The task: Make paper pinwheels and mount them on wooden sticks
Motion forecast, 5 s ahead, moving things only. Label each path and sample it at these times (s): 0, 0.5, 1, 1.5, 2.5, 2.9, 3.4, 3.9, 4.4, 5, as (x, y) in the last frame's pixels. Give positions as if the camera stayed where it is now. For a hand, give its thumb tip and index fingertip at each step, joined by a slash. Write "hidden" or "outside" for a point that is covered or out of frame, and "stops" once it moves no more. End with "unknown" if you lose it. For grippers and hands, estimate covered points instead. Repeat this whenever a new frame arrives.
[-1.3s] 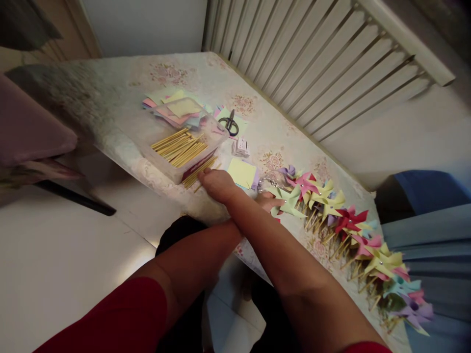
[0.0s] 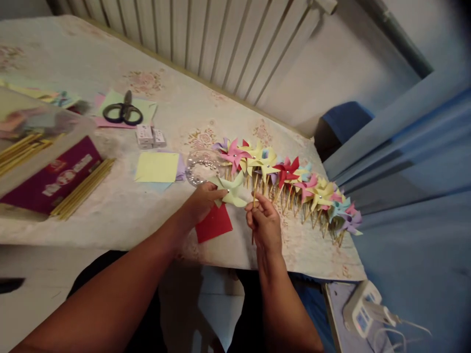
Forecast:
pale green paper pinwheel: (232, 190) (236, 192) (236, 193) (238, 194) stops
thin wooden stick: (253, 214) (264, 218) (266, 220) (264, 220) stops
left hand: (231, 192)/(230, 192) (237, 195)/(235, 194) (238, 196)/(237, 192) (239, 196)/(238, 191) (240, 198)/(240, 194) stops
right hand: (252, 206)/(254, 194) (264, 202)/(262, 199) (267, 200)/(265, 206) (265, 201)/(263, 205) (261, 203)/(260, 202) (261, 202)/(259, 202) (263, 201)/(260, 203) (263, 202)/(260, 204) (263, 203)/(260, 203) (262, 202)/(262, 208)

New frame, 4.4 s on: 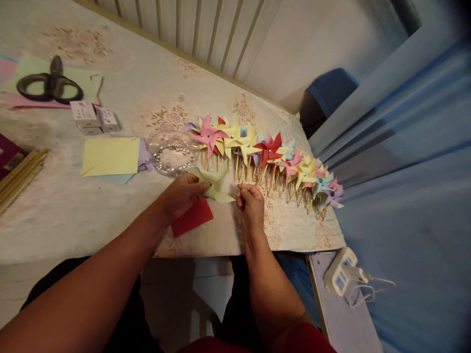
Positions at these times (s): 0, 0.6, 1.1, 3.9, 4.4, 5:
pale green paper pinwheel: (213, 183) (213, 183) (214, 184) hidden hidden (214, 197)
thin wooden stick: (241, 206) (241, 206) (241, 206) (226, 210) (229, 211) (226, 213)
right hand: (242, 188)/(239, 188) (241, 187)/(241, 193) (239, 189)/(239, 191) (225, 197)/(225, 195) (226, 197)/(229, 193) (222, 198)/(226, 196)

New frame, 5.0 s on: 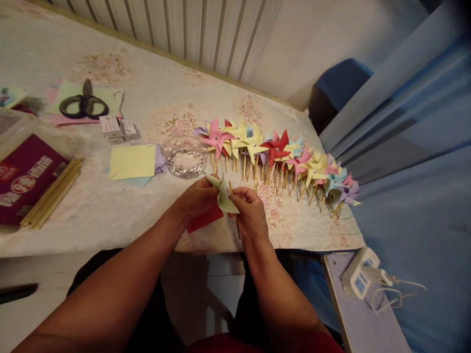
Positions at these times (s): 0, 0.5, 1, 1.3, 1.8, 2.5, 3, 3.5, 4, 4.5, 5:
pale green paper pinwheel: (223, 194) (221, 197) (216, 197) (214, 198) (214, 199) (215, 198) (218, 198) (221, 197) stops
thin wooden stick: (235, 210) (229, 206) (227, 210) (224, 208) (226, 203) (230, 202) stops
left hand: (222, 191)/(221, 190) (221, 193)/(216, 190) (219, 192)/(208, 192) (219, 191)/(209, 192) (224, 193)/(210, 194) (225, 195)/(211, 194) (226, 195)/(213, 193) (226, 193)/(216, 190) (225, 194)/(219, 190) stops
right hand: (230, 195)/(234, 194) (225, 197)/(229, 197) (222, 200)/(225, 199) (220, 200)/(224, 200) (220, 198)/(224, 201) (221, 198)/(225, 201) (223, 197)/(226, 200) stops

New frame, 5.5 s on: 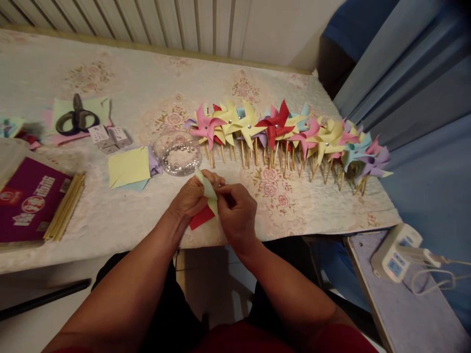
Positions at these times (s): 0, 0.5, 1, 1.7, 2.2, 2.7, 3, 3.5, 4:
pale green paper pinwheel: (208, 190) (202, 191) (201, 191) (205, 189) (211, 185) (220, 169) (220, 169) stops
thin wooden stick: (224, 196) (221, 201) (220, 201) (221, 201) (228, 195) (231, 193) stops
left hand: (214, 185)/(208, 186) (211, 183)/(205, 189) (209, 184)/(205, 189) (213, 183)/(205, 187) (209, 178)/(202, 176) (207, 165)/(215, 170) (205, 165)/(214, 171) (210, 167)/(215, 174) (217, 176)/(217, 177)
right hand: (222, 194)/(216, 196) (221, 196)/(210, 200) (220, 197)/(209, 199) (221, 195)/(210, 198) (226, 194)/(219, 193) (229, 189)/(230, 186) stops

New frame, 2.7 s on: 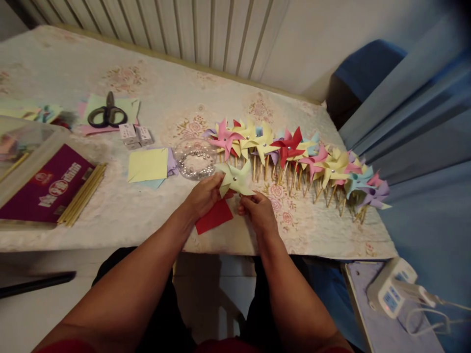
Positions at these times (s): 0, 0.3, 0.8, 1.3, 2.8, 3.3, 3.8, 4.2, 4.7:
left hand: (224, 173)/(230, 179) (223, 173)/(229, 180) (226, 176)/(229, 183) (232, 185)/(230, 186) (232, 189)/(231, 186) stops

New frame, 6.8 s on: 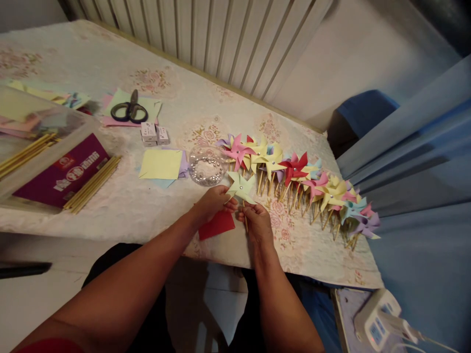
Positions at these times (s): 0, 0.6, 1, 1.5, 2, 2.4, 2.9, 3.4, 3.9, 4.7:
pale green paper pinwheel: (241, 186) (240, 186) (240, 187) (241, 187) (254, 183) (260, 181) (255, 178) (254, 176) (253, 176) (261, 180)
thin wooden stick: (245, 216) (245, 217) (244, 216) (245, 216) (248, 210) (250, 207) (246, 200) (246, 201) (245, 202) (249, 202)
left hand: (234, 198)/(235, 196) (233, 196)/(234, 195) (231, 195)/(234, 194) (236, 198)/(236, 194) (240, 204)/(237, 199) (248, 215)/(248, 215) stops
right hand: (241, 208)/(245, 205) (241, 208)/(244, 206) (241, 208)/(244, 203) (241, 208)/(245, 203) (249, 206)/(255, 200) (251, 202)/(256, 199) (253, 202)/(257, 194) (249, 204)/(252, 195) (247, 207)/(248, 195) (267, 199)/(268, 190)

